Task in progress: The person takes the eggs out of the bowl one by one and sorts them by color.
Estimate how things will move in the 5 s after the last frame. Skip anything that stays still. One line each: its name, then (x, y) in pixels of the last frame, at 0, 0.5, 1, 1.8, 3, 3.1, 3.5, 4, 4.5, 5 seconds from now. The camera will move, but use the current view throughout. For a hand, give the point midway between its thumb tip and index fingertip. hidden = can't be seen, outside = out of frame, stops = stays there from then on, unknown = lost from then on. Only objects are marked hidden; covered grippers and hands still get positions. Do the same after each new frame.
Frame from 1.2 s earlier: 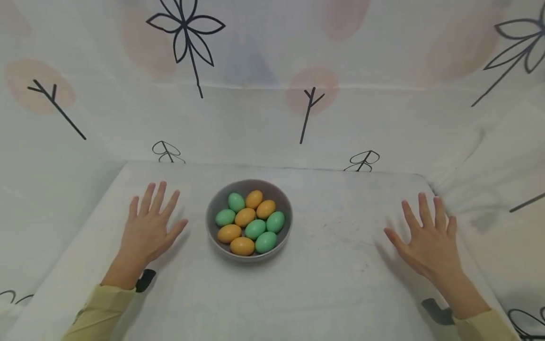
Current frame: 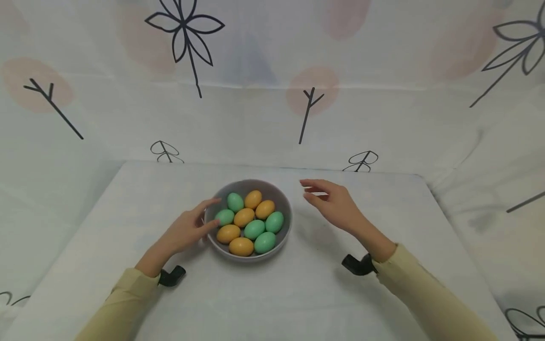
green egg: (235, 202) (235, 202) (235, 202) (234, 206) (232, 208) (231, 208) (243, 192) (293, 178) (313, 205) (314, 212)
right hand: (310, 189) (243, 185) (242, 198) (240, 203) (237, 207) (237, 207) (249, 191) (300, 175) (322, 201) (323, 207)

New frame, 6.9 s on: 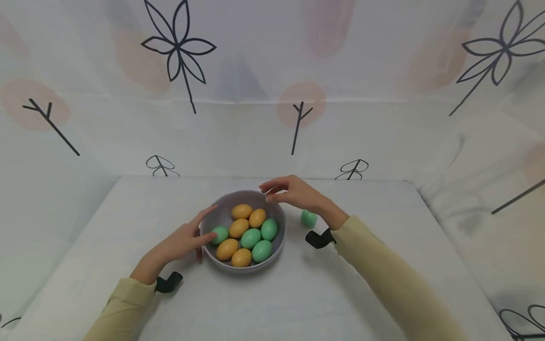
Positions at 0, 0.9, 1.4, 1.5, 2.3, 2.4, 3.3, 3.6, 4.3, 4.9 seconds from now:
green egg: (219, 234) (219, 234) (219, 234) (219, 234) (222, 226) (224, 223) (298, 193) (318, 196) (332, 201) (329, 208)
right hand: (271, 195) (226, 226) (223, 235) (222, 236) (226, 227) (228, 224) (304, 192) (322, 192) (338, 203) (336, 208)

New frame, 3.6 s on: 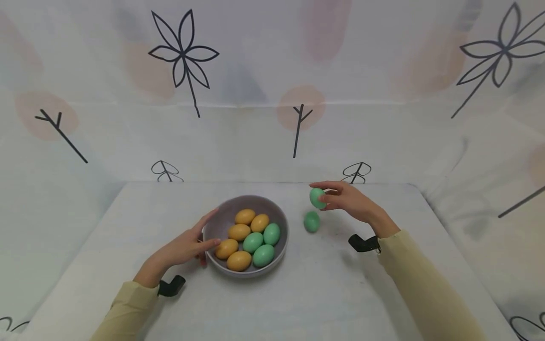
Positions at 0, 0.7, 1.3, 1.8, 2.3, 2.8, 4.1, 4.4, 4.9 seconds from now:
green egg: (318, 198) (334, 203) (331, 210) (330, 213) stops
right hand: (323, 194) (340, 205) (338, 211) (338, 215) (336, 216) (336, 215) (288, 202) (264, 211) (253, 232)

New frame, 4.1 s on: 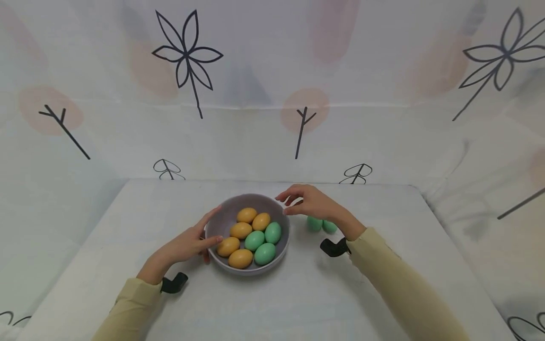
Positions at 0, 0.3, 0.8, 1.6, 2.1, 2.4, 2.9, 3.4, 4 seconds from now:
green egg: (255, 240) (255, 240) (255, 240) (251, 243) (252, 238) (255, 230) (285, 212) (333, 202) (351, 213)
right hand: (288, 207) (263, 215) (252, 235) (256, 247) (256, 241) (259, 232) (289, 212) (337, 198) (358, 213)

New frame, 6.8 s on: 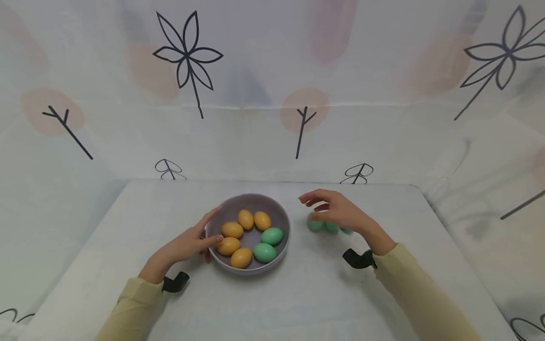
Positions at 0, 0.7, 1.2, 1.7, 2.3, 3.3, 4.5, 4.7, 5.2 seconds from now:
green egg: (272, 236) (272, 236) (272, 236) (272, 237) (268, 237) (282, 212) (362, 207) (367, 211) (369, 217)
right hand: (311, 210) (269, 222) (272, 231) (273, 240) (272, 239) (289, 212) (370, 205) (375, 209) (378, 214)

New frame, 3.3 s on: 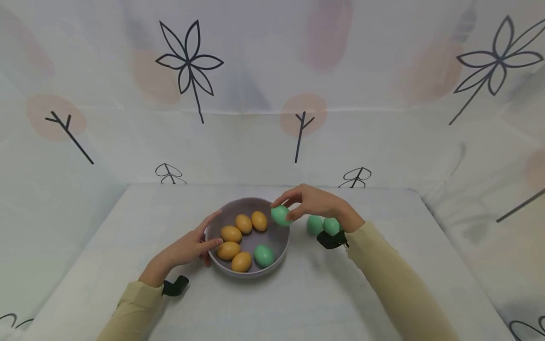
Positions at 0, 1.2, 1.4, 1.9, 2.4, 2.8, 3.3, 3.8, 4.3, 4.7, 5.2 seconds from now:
green egg: (282, 215) (360, 210) (365, 214) (368, 220) (364, 224) stops
right hand: (288, 215) (368, 208) (374, 211) (376, 217) (373, 221) (371, 221) (371, 222) (373, 220) (372, 209) (352, 208) (317, 214)

